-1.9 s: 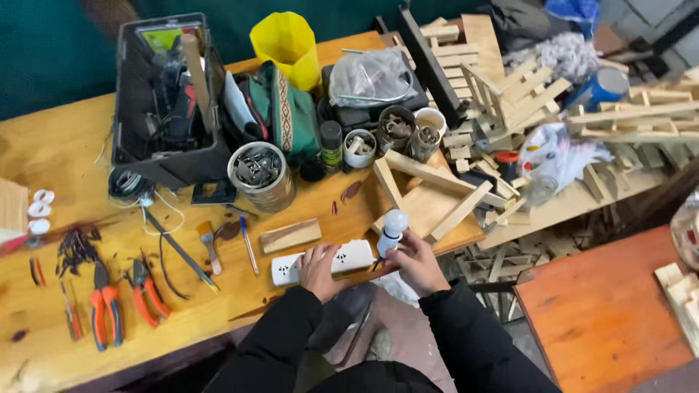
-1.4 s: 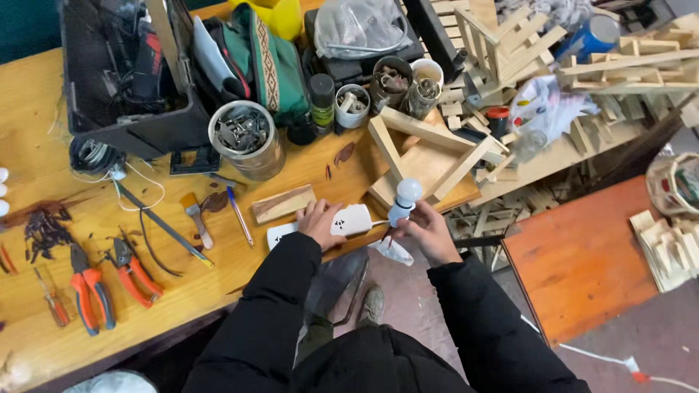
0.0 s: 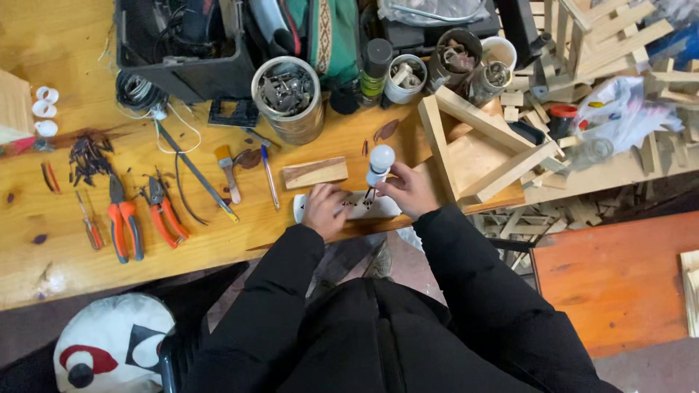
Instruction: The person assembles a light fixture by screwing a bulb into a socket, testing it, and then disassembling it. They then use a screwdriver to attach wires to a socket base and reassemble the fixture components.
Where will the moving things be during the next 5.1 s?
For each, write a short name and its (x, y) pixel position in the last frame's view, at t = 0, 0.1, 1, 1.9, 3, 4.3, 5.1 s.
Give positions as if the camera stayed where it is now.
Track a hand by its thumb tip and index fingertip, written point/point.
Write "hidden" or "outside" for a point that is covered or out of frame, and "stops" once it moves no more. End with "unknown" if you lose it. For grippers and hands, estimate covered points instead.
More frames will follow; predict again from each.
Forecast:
left hand: (349, 208)/(347, 196) (347, 200)/(349, 194) (373, 196)/(368, 193) stops

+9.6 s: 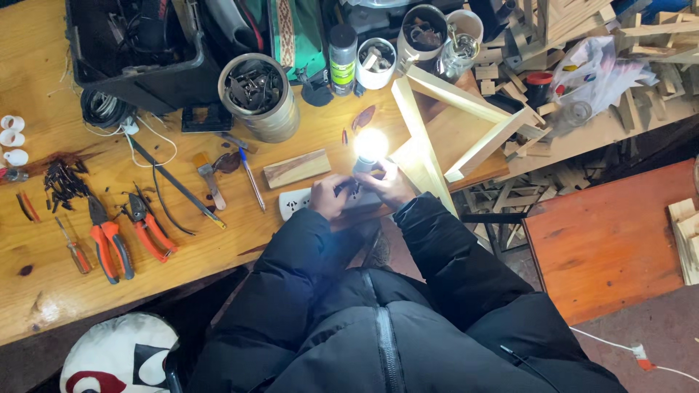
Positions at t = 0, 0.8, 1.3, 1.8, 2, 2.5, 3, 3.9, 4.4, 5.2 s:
white power strip: (331, 200) (331, 200) (334, 196) (332, 196) (330, 196) (339, 188) stops
white light bulb: (371, 145) (362, 137) (317, 142) (311, 144) (296, 160) (199, 222) (80, 304) outside outside outside
white lamp socket with red and black wires: (362, 169) (359, 164) (328, 170) (326, 169) (314, 184) (225, 242) (58, 329) outside outside outside
white socket collar ring: (365, 163) (360, 156) (325, 160) (321, 161) (308, 175) (215, 235) (66, 321) outside outside outside
left hand: (352, 186)/(355, 182) (363, 183)/(352, 154) (333, 180)/(323, 163) (332, 178)/(322, 165) (323, 193)/(311, 180) (237, 250)/(221, 240) (45, 352)/(19, 349) outside outside outside
right hand: (349, 177)/(357, 169) (354, 169)/(357, 159) (376, 193)/(366, 173) (379, 190)/(369, 176) (374, 196)/(365, 178) (250, 237)/(243, 211) (78, 322)/(69, 292) outside outside outside

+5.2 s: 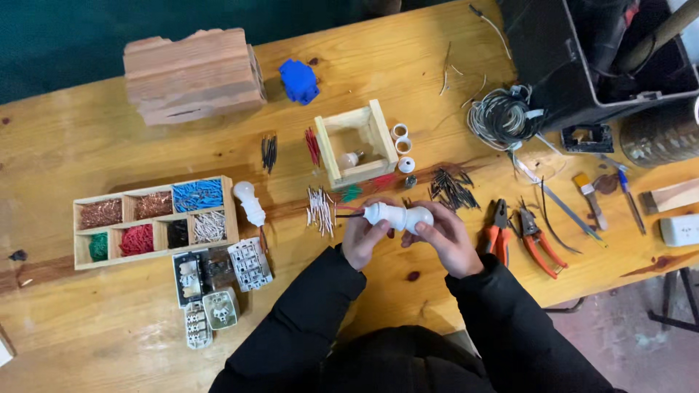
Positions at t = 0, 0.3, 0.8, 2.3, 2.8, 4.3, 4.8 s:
white light bulb: (417, 219) (394, 235) (391, 282) (382, 268) (380, 259) stops
white lamp socket with red and black wires: (377, 214) (355, 229) (353, 277) (351, 259) (347, 255) stops
white socket collar ring: (394, 217) (373, 232) (370, 280) (365, 263) (363, 257) stops
left hand: (385, 220)/(392, 205) (363, 240)/(368, 221) (359, 290)/(368, 273) (357, 256)/(361, 261) (354, 254)/(357, 255) stops
right hand: (417, 225)/(413, 208) (400, 231)/(384, 229) (391, 282)/(382, 276) (372, 280)/(374, 259) (386, 262)/(375, 249) (381, 278)/(378, 253) (379, 274)/(384, 244)

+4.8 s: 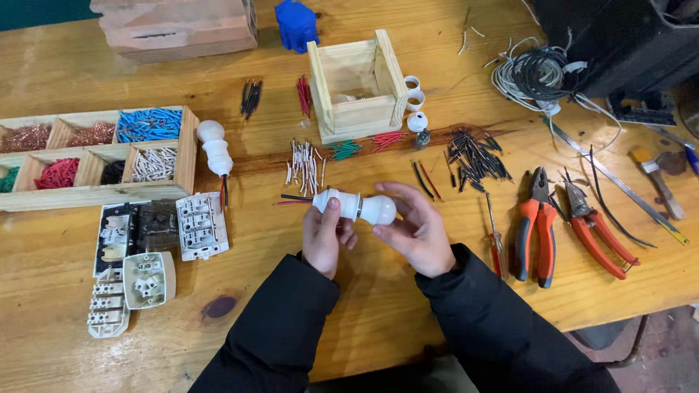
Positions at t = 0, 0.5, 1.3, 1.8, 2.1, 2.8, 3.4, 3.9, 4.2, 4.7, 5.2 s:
white light bulb: (378, 210) (378, 212) (376, 211) (408, 187) (415, 130) (351, 76) (352, 82) stops
white lamp socket with red and black wires: (330, 203) (329, 201) (327, 201) (324, 198) (336, 210) (337, 208) (338, 208) (335, 206) (332, 203) (347, 209) (338, 218)
white socket collar ring: (351, 206) (349, 206) (347, 206) (345, 199) (348, 221) (355, 216) (356, 216) (353, 215) (352, 208) (368, 210) (359, 224)
left hand: (334, 194)/(337, 211) (333, 194)/(341, 209) (329, 193)/(340, 207) (331, 192)/(336, 206) (335, 197)/(346, 217) (343, 199)/(349, 212) (345, 200)/(352, 213) (344, 199)/(349, 213) (339, 196)/(347, 212) (349, 210)/(353, 192) (348, 199)/(346, 218)
right hand: (373, 231)/(382, 187) (373, 232)/(375, 199) (373, 231)/(374, 208) (411, 201)/(413, 176) (410, 145)/(428, 114) (347, 84)/(357, 76) (348, 93)/(356, 75) (347, 83)/(353, 74) (332, 125)/(330, 108) (364, 221)/(360, 201) (354, 238)/(357, 219)

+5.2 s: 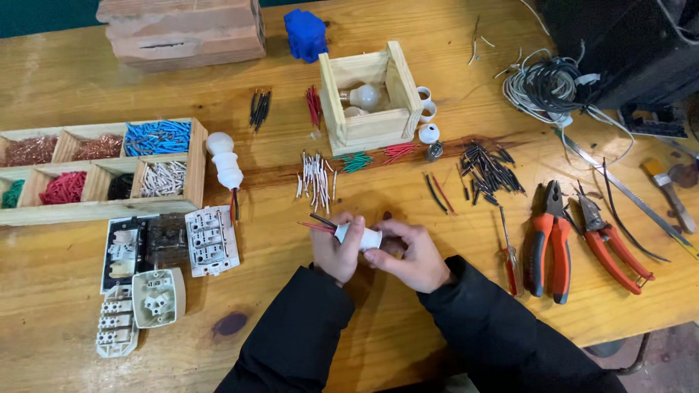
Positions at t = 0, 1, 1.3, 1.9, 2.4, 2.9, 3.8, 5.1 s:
white lamp socket with red and black wires: (351, 235) (350, 232) (347, 231) (347, 229) (348, 230) (352, 230) (351, 228) (441, 219)
white socket collar ring: (372, 240) (373, 234) (369, 237) (372, 231) (373, 235) (379, 234) (377, 229) (527, 218)
left hand: (362, 216)/(359, 234) (365, 216)/(360, 239) (358, 212)/(356, 238) (354, 212)/(359, 235) (356, 206)/(359, 226) (363, 217)/(360, 240) (361, 212)/(356, 241) (454, 213)/(445, 221)
right hand: (368, 255)/(370, 235) (371, 246)/(368, 229) (364, 257)/(374, 218) (370, 250)/(377, 207) (370, 251)/(373, 221) (372, 246)/(373, 214) (378, 238)/(374, 214) (520, 224)/(523, 188)

